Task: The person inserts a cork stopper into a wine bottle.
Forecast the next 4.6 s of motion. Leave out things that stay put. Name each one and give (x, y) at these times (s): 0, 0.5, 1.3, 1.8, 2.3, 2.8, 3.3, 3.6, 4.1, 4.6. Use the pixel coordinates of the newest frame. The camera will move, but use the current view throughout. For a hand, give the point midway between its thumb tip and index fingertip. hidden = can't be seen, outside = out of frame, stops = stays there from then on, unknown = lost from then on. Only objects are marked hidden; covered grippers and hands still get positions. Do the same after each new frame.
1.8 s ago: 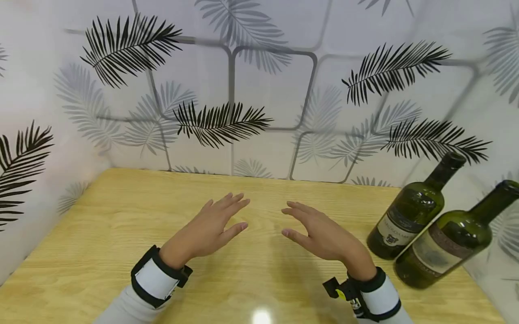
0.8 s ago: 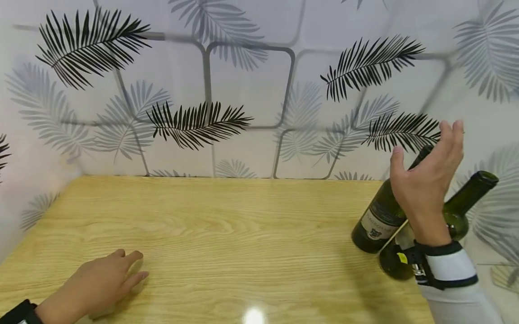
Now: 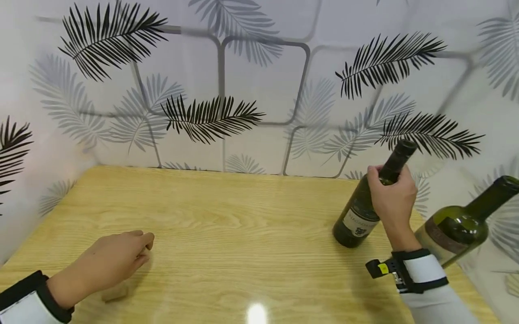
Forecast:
slim green wine bottle with white crest label: (367, 203) (287, 214) (250, 239) (251, 240) (249, 242) (248, 242) (255, 240) stops
tan cork stopper: (147, 252) (177, 223) (252, 157) (261, 164) (262, 168) (261, 166) (267, 168) stops
left hand: (161, 250) (192, 220) (261, 158) (269, 165) (267, 166) (268, 167) (270, 170) (275, 168) stops
right hand: (366, 167) (280, 179) (239, 205) (240, 206) (238, 206) (239, 205) (242, 208) stops

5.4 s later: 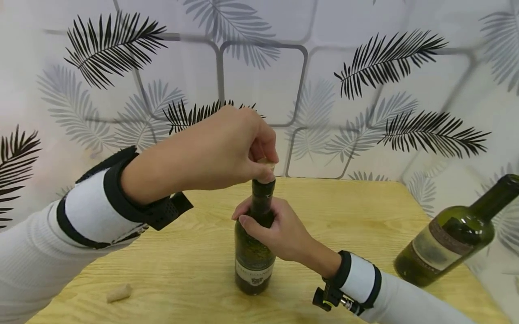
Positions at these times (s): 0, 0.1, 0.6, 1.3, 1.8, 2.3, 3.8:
slim green wine bottle with white crest label: (256, 241) (256, 241) (255, 242) (255, 236) (253, 231) (233, 190) (227, 156)
tan cork stopper: (266, 168) (264, 166) (262, 167) (264, 167) (262, 160) (233, 122) (224, 93)
left hand: (271, 174) (270, 174) (273, 170) (265, 213) (262, 207) (231, 167) (222, 134)
right hand: (241, 212) (240, 212) (241, 209) (243, 204) (244, 198) (225, 160) (233, 133)

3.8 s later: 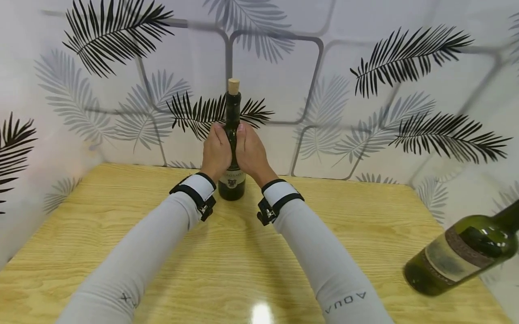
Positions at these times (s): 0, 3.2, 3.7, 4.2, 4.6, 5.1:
wide green wine bottle with brown label: (464, 250) (404, 233) (356, 227) (309, 228) (292, 231) (264, 238)
tan cork stopper: hidden hidden (211, 257) (254, 238) (272, 191) (283, 161)
left hand: (228, 130) (184, 266) (224, 250) (265, 228) (278, 186) (284, 157)
right hand: (240, 129) (411, 178) (362, 173) (308, 176) (289, 178) (254, 198)

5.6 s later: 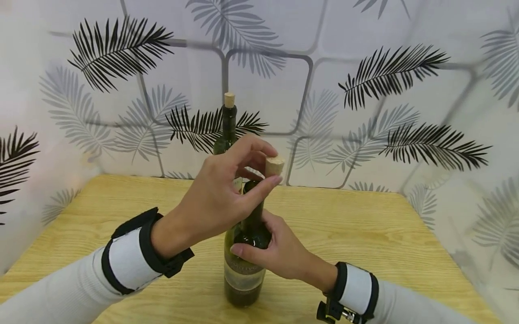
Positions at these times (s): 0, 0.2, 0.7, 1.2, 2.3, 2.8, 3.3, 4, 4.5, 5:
wide green wine bottle with brown label: (247, 252) (243, 258) (246, 263) (252, 265) (254, 267) (250, 267) (254, 267) stops
tan cork stopper: (273, 168) (271, 172) (265, 178) (263, 191) (266, 198) (263, 198) (265, 203) (265, 201) stops
left hand: (277, 170) (273, 173) (268, 181) (266, 192) (269, 200) (263, 196) (270, 198) stops
right hand: (236, 226) (234, 233) (235, 244) (243, 251) (247, 253) (239, 252) stops

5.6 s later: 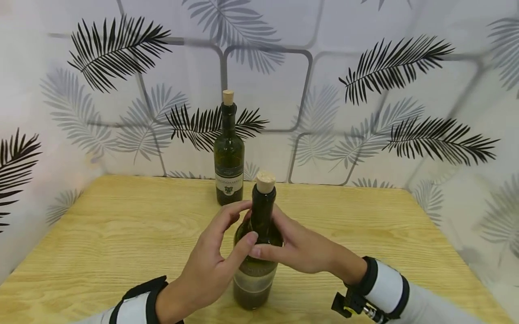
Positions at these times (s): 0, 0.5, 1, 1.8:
wide green wine bottle with brown label: (257, 254) (273, 215) (288, 186) (298, 166)
tan cork stopper: (265, 182) (285, 145) (300, 121) (311, 106)
left hand: (259, 212) (277, 183) (294, 160) (303, 143)
right hand: (250, 222) (269, 187) (282, 163) (298, 147)

